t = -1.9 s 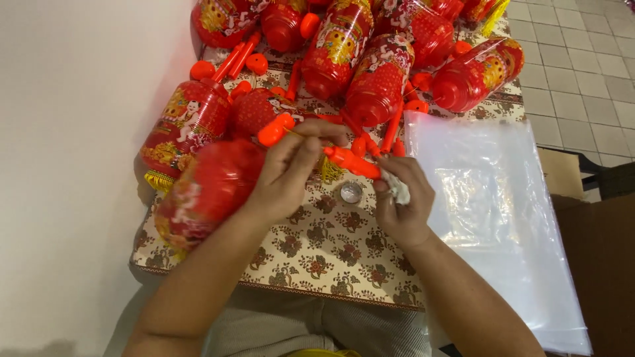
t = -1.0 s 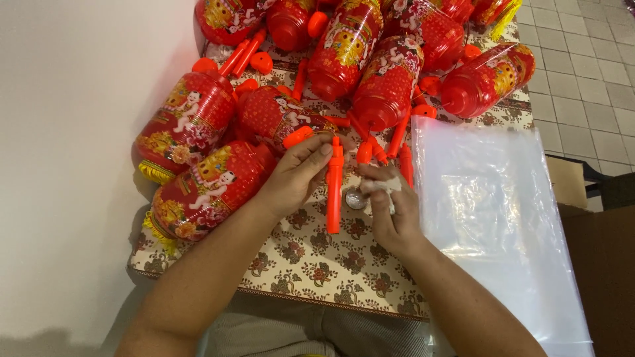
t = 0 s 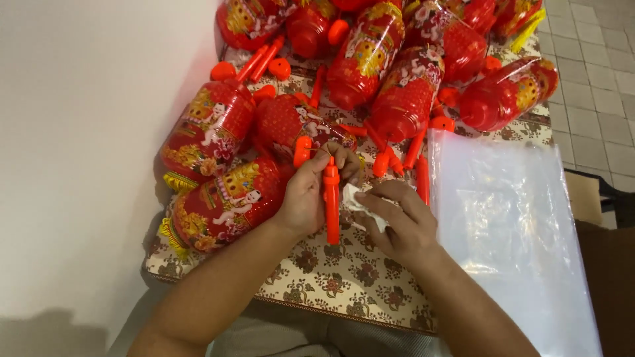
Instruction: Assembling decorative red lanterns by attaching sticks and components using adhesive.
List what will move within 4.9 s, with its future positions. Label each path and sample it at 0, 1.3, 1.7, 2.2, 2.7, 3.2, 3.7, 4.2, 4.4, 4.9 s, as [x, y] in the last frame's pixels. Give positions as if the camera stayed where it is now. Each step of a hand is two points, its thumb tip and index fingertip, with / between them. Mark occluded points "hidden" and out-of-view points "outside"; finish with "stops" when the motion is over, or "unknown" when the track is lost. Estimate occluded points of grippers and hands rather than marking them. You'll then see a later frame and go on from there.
red plastic lantern handle stick: [331, 201] [341, 217] [338, 214] [336, 214] [335, 215] [337, 206] [340, 205] [342, 196] stops
crumpled white tissue: [358, 201] [342, 208] [332, 229] [332, 226] [336, 213] [341, 202] [341, 229] [342, 206] [338, 215] [347, 208]
left hand: [329, 153]/[339, 163] [343, 165]/[353, 181] [345, 165]/[357, 181] [344, 165]/[355, 178] [344, 164]/[357, 180] [337, 155]/[358, 166] [334, 156]/[349, 167] [341, 161]/[352, 155] [339, 160]/[354, 151] [339, 164]/[356, 150]
right hand: [362, 208]/[356, 194] [347, 222]/[343, 222] [341, 230]/[335, 233] [335, 233]/[332, 230] [344, 221]/[337, 222] [350, 211]/[341, 212] [341, 231]/[337, 231] [345, 212]/[340, 208] [344, 217]/[339, 214] [348, 217]/[343, 211]

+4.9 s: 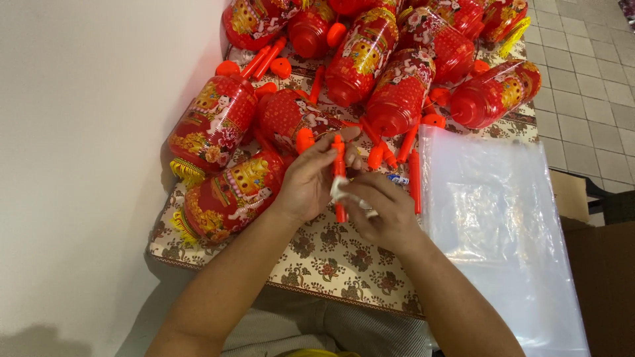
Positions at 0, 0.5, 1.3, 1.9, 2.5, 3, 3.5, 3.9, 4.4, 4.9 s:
red plastic lantern handle stick: [339, 178] [336, 175] [335, 176] [351, 196] [337, 165] [347, 162] [345, 160] [338, 187] [330, 185] [336, 191]
crumpled white tissue: [342, 190] [337, 200] [334, 201] [347, 174] [357, 179] [368, 178] [364, 179] [348, 187] [353, 174] [340, 185]
left hand: [335, 147]/[351, 136] [340, 147]/[347, 133] [341, 143]/[353, 134] [341, 154]/[375, 137] [325, 137]/[357, 135] [338, 149]/[362, 142] [348, 149]/[364, 149] [350, 149]/[367, 158] [326, 129]/[349, 150] [336, 146]/[351, 164]
right hand: [343, 199]/[338, 192] [343, 208]/[337, 207] [339, 206]/[334, 206] [355, 179]/[350, 169] [346, 181]/[350, 168] [363, 180]/[365, 169] [354, 177]/[361, 167] [340, 189]/[344, 173] [358, 181]/[352, 171] [346, 189]/[340, 178]

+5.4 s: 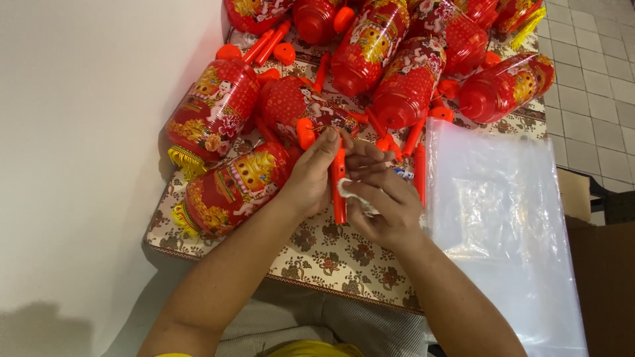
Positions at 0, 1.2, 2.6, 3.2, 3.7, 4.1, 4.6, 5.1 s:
red lantern with yellow tassel: [238, 189] [238, 189] [241, 170] [248, 180] stops
red plastic lantern handle stick: [339, 182] [347, 163] [415, 150] [358, 177] [348, 190] [360, 181] [370, 178] [372, 184]
crumpled white tissue: [350, 191] [365, 177] [432, 167] [384, 169] [364, 173] [365, 171] [378, 167] [390, 164]
left hand: [336, 132]/[355, 148] [344, 132]/[363, 146] [342, 157]/[333, 109] [348, 143]/[372, 140] [342, 149]/[383, 145] [352, 169]/[385, 138] [379, 203]/[373, 182] [373, 197]/[377, 196]
right hand: [349, 190]/[343, 183] [350, 179]/[357, 158] [428, 172]/[436, 166] [380, 172]/[384, 164] [364, 181]/[363, 163] [363, 174]/[372, 171] [378, 161]/[393, 166] [389, 155]/[401, 152]

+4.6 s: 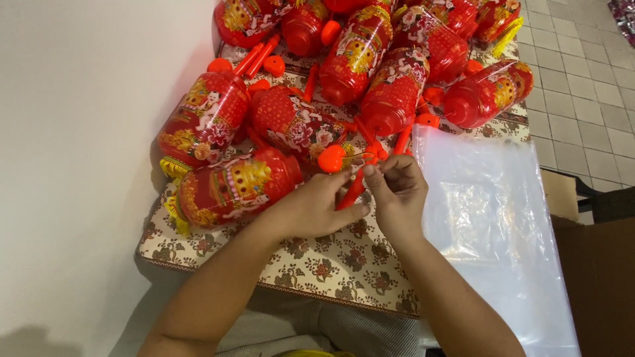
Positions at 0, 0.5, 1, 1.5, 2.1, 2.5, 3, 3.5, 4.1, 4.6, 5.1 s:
red plastic lantern handle stick: [357, 184] [361, 190] [360, 183] [345, 196] [323, 224] [323, 220] [320, 231] [341, 205] [329, 203] [334, 226] [333, 209]
crumpled white tissue: [365, 174] [377, 170] [357, 162] [347, 179] [314, 207] [325, 206] [317, 213] [343, 189] [336, 188] [346, 199] [338, 198]
left hand: [366, 208]/[360, 188] [362, 203]/[365, 202] [369, 204]/[362, 199] [354, 209]/[345, 217] [315, 226]/[331, 244] [318, 229]/[329, 237] [316, 228]/[330, 244] [338, 197]/[349, 224] [336, 215]/[320, 206] [334, 216]/[345, 236] [348, 224]/[338, 220]
right hand: [365, 168]/[380, 172] [376, 161]/[388, 158] [383, 165]/[379, 161] [363, 177]/[368, 166] [334, 208]/[315, 203] [334, 205]/[313, 200] [331, 210]/[306, 208] [365, 191]/[333, 193] [349, 192]/[332, 182] [361, 189]/[336, 198] [345, 193]/[328, 198]

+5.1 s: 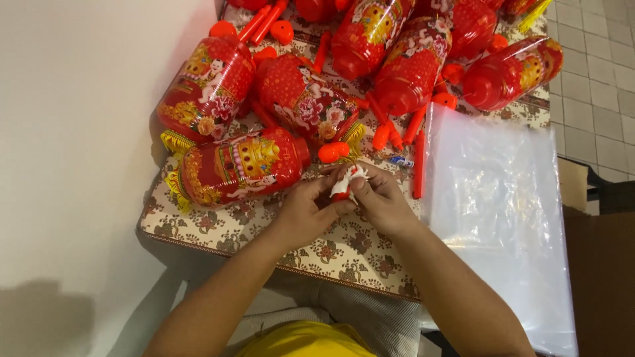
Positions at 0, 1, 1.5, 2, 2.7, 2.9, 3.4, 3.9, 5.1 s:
red plastic lantern handle stick: [343, 191] [360, 162] [353, 156] [368, 163] [369, 159] [369, 171] [367, 164] stops
crumpled white tissue: [348, 179] [395, 135] hidden hidden [391, 162] [390, 164] stops
left hand: [359, 208]/[348, 203] [374, 172]/[368, 141] [355, 152]/[359, 140] [356, 142]/[369, 162] [359, 145]/[376, 145] [355, 154]/[370, 153] [355, 149]/[372, 151] [358, 152]/[374, 154] [359, 151]/[364, 155]
right hand: [357, 175]/[338, 179] [407, 135]/[387, 132] [368, 160]/[354, 167] [371, 163]/[361, 176] [369, 165]/[368, 157] [372, 155]/[355, 162] [372, 160]/[356, 165] [360, 173]/[363, 159] [361, 169]/[364, 153]

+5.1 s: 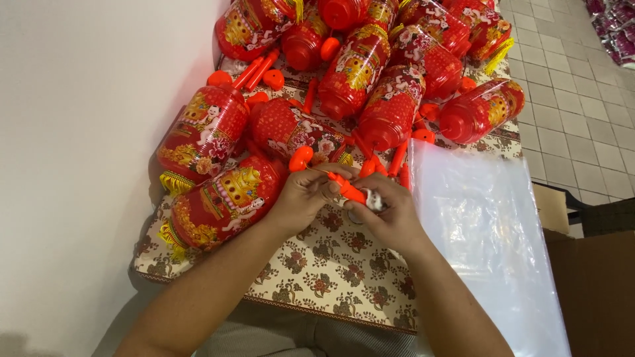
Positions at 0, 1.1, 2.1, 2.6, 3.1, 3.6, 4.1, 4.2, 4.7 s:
red plastic lantern handle stick: [353, 193] [346, 183] [352, 190] [349, 190] [353, 191] [351, 190] [351, 190] [351, 189] [345, 189]
crumpled white tissue: [374, 199] hidden [378, 202] [377, 185] [377, 190] [377, 185] [370, 189] [372, 191] [364, 193]
left hand: [346, 185]/[351, 189] [345, 193]/[350, 176] [350, 200]/[349, 177] [350, 197]/[353, 178] [347, 198]/[347, 183] [349, 197]/[345, 181] [353, 197]/[356, 176] [353, 197]/[356, 176] [343, 192]/[350, 175]
right hand: [349, 201]/[352, 187] [349, 201]/[350, 180] [367, 207]/[364, 182] [373, 188]/[371, 176] [377, 187]/[364, 182] [375, 187]/[372, 175] [360, 192]/[362, 178] stops

